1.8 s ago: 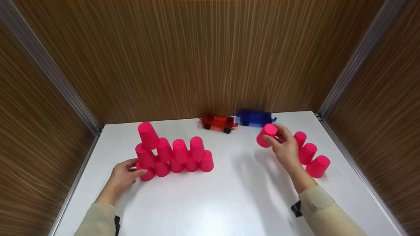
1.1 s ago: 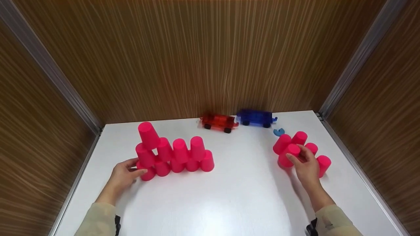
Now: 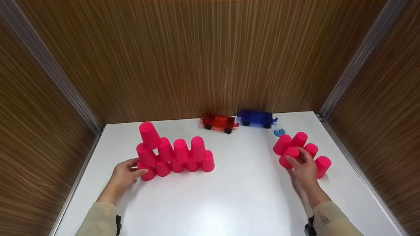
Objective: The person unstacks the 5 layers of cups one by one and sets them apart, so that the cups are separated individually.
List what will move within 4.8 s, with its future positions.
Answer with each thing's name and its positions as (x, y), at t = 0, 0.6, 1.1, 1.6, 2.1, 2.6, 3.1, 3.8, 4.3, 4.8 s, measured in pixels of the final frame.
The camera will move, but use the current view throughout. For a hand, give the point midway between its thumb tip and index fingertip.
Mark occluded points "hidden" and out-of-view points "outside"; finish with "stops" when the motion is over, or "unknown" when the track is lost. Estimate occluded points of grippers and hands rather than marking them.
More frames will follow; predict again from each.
pink plastic cup: (150, 135) (150, 135) (150, 135) (150, 135) (150, 135) (150, 135) (150, 135) (150, 135) (151, 134) (178, 125)
right hand: (294, 150) (295, 149) (295, 149) (299, 140) (277, 116) (209, 107) (164, 115) (152, 125) (151, 127) (181, 117)

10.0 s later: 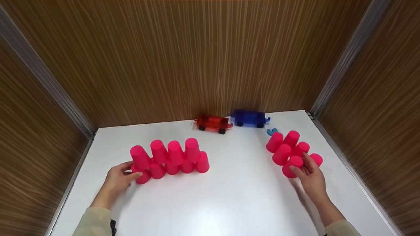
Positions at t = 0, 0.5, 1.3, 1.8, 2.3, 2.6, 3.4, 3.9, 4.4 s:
pink plastic cup: (192, 149) (192, 149) (192, 149) (192, 148) (220, 138) (247, 137) (258, 145) stops
right hand: (301, 157) (285, 140) (201, 136) (194, 141) (223, 131) (251, 130) (264, 137) stops

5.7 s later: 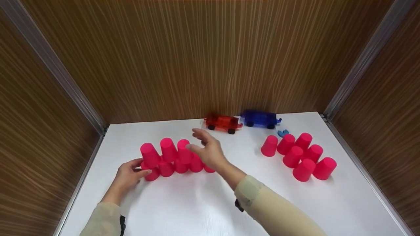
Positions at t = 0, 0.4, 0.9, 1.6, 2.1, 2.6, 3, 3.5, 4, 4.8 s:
pink plastic cup: (184, 151) (184, 150) (190, 147) (242, 144) (266, 152) (273, 158) (275, 159) stops
right hand: (193, 136) (186, 142) (192, 141) (246, 136) (272, 144) (279, 149) (281, 150) (281, 150) (282, 149) (283, 144)

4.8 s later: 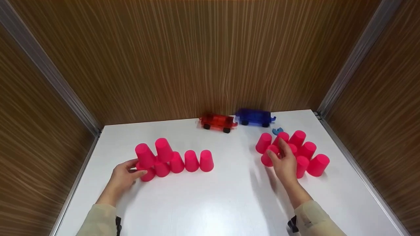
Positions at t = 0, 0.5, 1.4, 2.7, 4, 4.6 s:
pink plastic cup: (164, 149) (164, 149) (164, 149) (223, 142) (274, 168) (275, 169)
right hand: (277, 142) (246, 123) (168, 139) (227, 135) (280, 159) (281, 161)

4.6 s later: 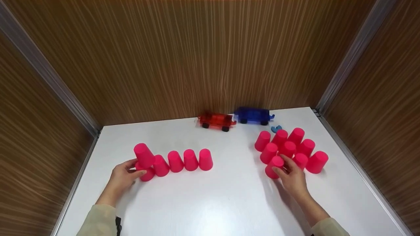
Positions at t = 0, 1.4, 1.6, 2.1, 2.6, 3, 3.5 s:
pink plastic cup: (144, 155) (144, 155) (144, 155) (144, 155) (144, 155) (143, 154) (191, 134)
right hand: (280, 159) (272, 143) (250, 132) (176, 130) (143, 144) (144, 146) (194, 127)

